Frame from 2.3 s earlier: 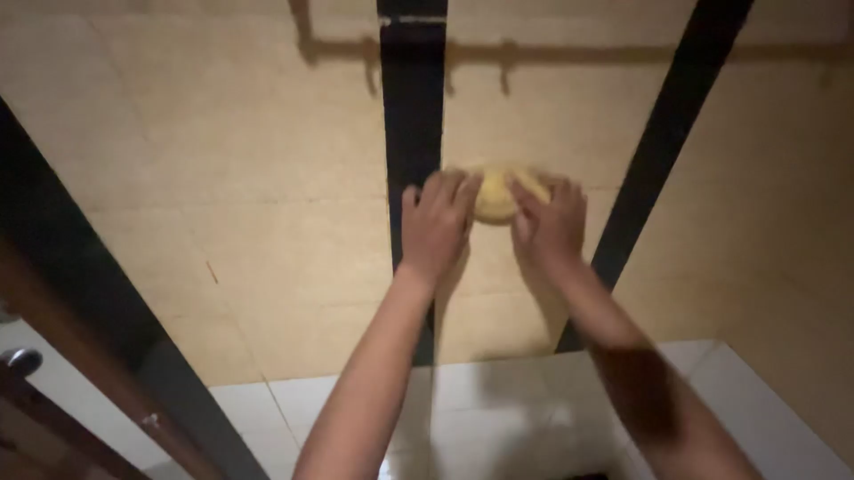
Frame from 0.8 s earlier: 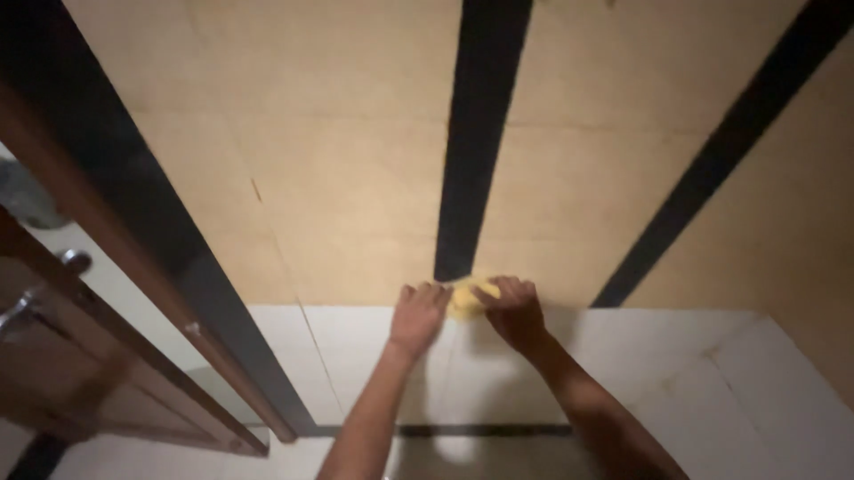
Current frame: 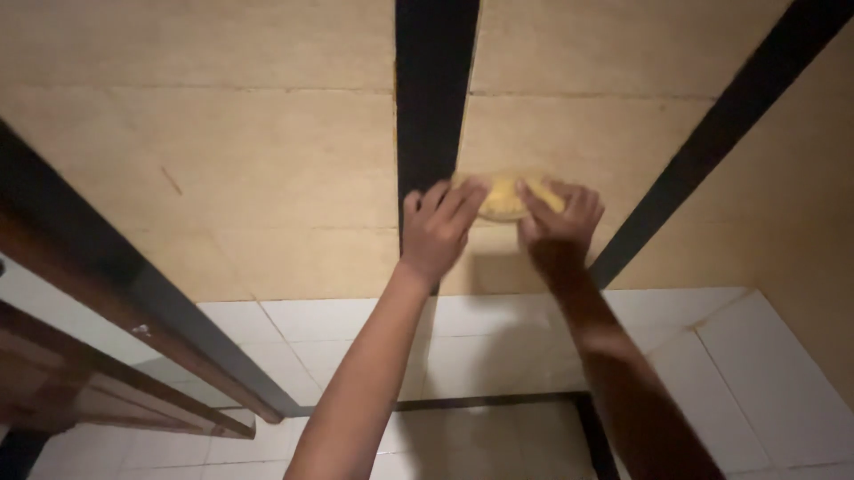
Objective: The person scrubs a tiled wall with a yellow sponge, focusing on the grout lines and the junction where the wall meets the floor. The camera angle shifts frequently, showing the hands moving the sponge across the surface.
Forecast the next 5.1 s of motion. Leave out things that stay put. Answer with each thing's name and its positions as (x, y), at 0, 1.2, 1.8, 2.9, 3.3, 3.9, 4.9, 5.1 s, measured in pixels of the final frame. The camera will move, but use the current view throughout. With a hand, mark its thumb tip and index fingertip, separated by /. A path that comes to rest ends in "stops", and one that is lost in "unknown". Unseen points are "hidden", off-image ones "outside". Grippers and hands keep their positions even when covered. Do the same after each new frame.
yellow sponge: (506, 196) (562, 123) outside (650, 201) outside (614, 190) (557, 275) (545, 268)
left hand: (462, 212)/(483, 185) (517, 120)/(540, 92) outside (595, 213)/(616, 176) outside (575, 207)/(607, 174) (516, 285)/(546, 257) (503, 275)/(524, 252)
right hand: (530, 216)/(520, 185) (583, 154)/(578, 109) outside (676, 230)/(670, 187) outside (628, 213)/(621, 176) (568, 292)/(558, 265) (569, 284)/(546, 258)

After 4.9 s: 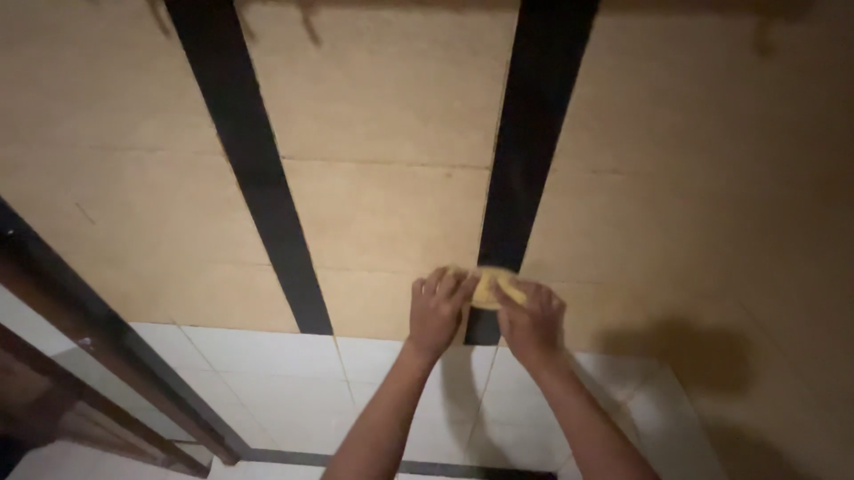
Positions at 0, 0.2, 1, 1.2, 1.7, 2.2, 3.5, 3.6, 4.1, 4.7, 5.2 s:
yellow sponge: (491, 288) (485, 284) (473, 250) (472, 260) (441, 130) (435, 272) (500, 153) (513, 98) (487, 199) (526, 48) (519, 81)
left hand: (456, 298)/(476, 271) (449, 292)/(464, 271) (441, 261)/(458, 236) (439, 271)/(454, 250) (389, 149)/(408, 111) (396, 280)/(409, 253) (434, 174)/(465, 133) (435, 124)/(467, 71) (439, 204)/(458, 169) (446, 78)/(472, 14) (440, 116)/(469, 56)
right hand: (505, 304)/(493, 280) (508, 299)/(486, 277) (495, 265)/(477, 244) (499, 274)/(477, 259) (471, 158)/(450, 122) (458, 297)/(440, 267) (534, 178)/(507, 146) (543, 134)/(518, 93) (506, 222)/(491, 189) (569, 91)/(537, 23) (554, 116)/(523, 63)

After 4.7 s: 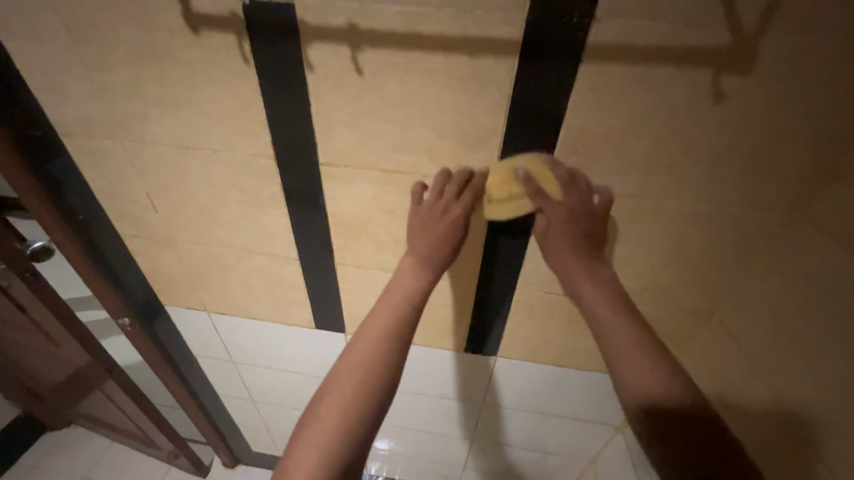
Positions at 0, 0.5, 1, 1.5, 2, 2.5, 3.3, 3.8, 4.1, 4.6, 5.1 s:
yellow sponge: (514, 185) (511, 202) (557, 101) (562, 158) (516, 308) (499, 361) (454, 265) (428, 277) (441, 213) (467, 187) (591, 157)
left hand: (464, 197)/(481, 166) (459, 217)/(480, 185) (490, 126)/(518, 77) (506, 169)/(527, 136) (479, 313)/(494, 289) (472, 366)/(486, 344) (420, 278)/(430, 248) (397, 282)/(408, 259) (407, 224)/(420, 194) (428, 193)/(444, 167) (545, 172)/(564, 140)
right hand: (543, 212)/(521, 173) (535, 226)/(513, 193) (579, 135)/(564, 89) (575, 191)/(571, 147) (535, 335)/(524, 304) (518, 381)/(512, 359) (474, 287)/(460, 261) (451, 293)/(430, 269) (465, 233)/(448, 205) (497, 200)/(476, 170) (619, 176)/(605, 143)

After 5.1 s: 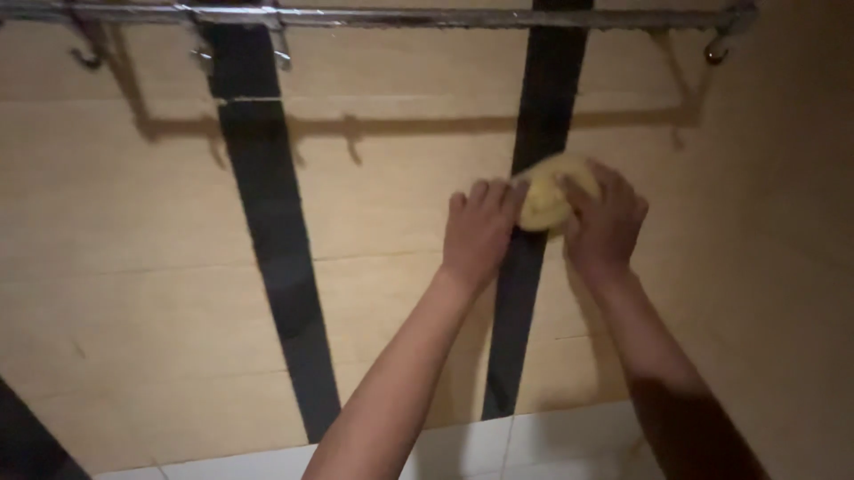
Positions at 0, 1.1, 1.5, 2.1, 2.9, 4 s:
yellow sponge: (548, 192) (548, 339) (529, 395) (609, 232) (636, 242) (533, 335)
left hand: (504, 212)/(520, 178) (513, 357)/(527, 321) (492, 414)/(505, 382) (561, 250)/(593, 211) (611, 256)/(626, 224) (489, 352)/(509, 322)
right hand: (575, 207)/(559, 176) (561, 350)/(556, 331) (547, 412)/(536, 390) (636, 232)/(623, 203) (658, 250)/(671, 235) (556, 351)/(550, 326)

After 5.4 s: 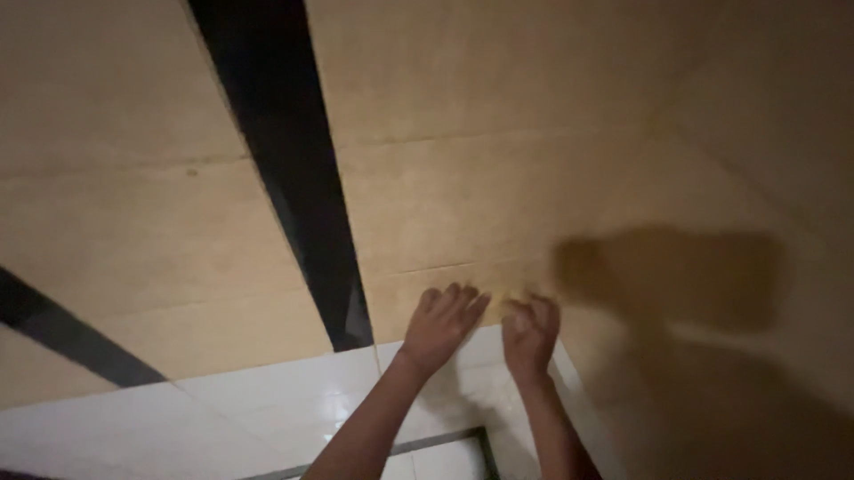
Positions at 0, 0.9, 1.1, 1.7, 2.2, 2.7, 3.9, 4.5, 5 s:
yellow sponge: (496, 303) (461, 361) (504, 348) (482, 378) (522, 327) (512, 318) (503, 293) (480, 372) (479, 391)
left hand: (471, 318)/(485, 293) (428, 389)/(435, 360) (467, 377)/(477, 349) (436, 403)/(459, 373) (483, 363)/(494, 334) (473, 362)/(492, 332) (457, 317)/(481, 292) (440, 393)/(462, 367) (439, 409)/(461, 380)
right hand: (509, 314)/(508, 302) (481, 369)/(473, 362) (529, 355)/(516, 348) (502, 400)/(491, 383) (544, 347)/(527, 325) (521, 324)/(532, 312) (535, 300)/(518, 287) (493, 375)/(487, 369) (508, 397)/(494, 385)

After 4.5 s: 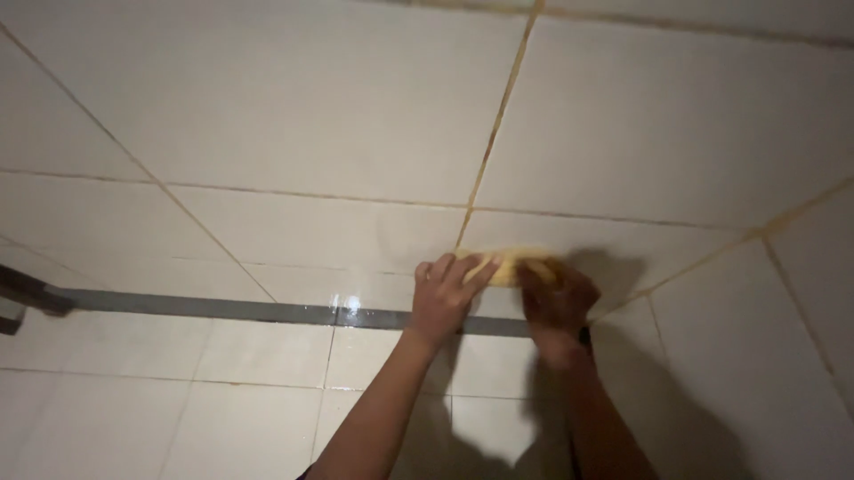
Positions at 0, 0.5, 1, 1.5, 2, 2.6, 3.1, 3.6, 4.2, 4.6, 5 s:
yellow sponge: (512, 268) (507, 285) (583, 186) (630, 41) (621, 208) (550, 278) (666, 239) (588, 243) (554, 309) (507, 312) (596, 319)
left hand: (471, 280)/(497, 257) (467, 295)/(493, 271) (531, 192)/(556, 165) (578, 64)/(610, 16) (577, 222)/(604, 197) (519, 288)/(542, 266) (469, 305)/(491, 272) (452, 294)/(471, 263) (442, 308)/(455, 287) (448, 323)/(461, 301) (473, 328)/(479, 312)
right hand: (522, 275)/(518, 269) (533, 296)/(523, 283) (594, 207)/(588, 173) (657, 83)/(646, 26) (638, 224)/(633, 202) (565, 297)/(556, 266) (677, 270)/(689, 244) (597, 266)/(600, 245) (556, 317)/(545, 303) (532, 326)/(513, 309) (608, 335)/(590, 316)

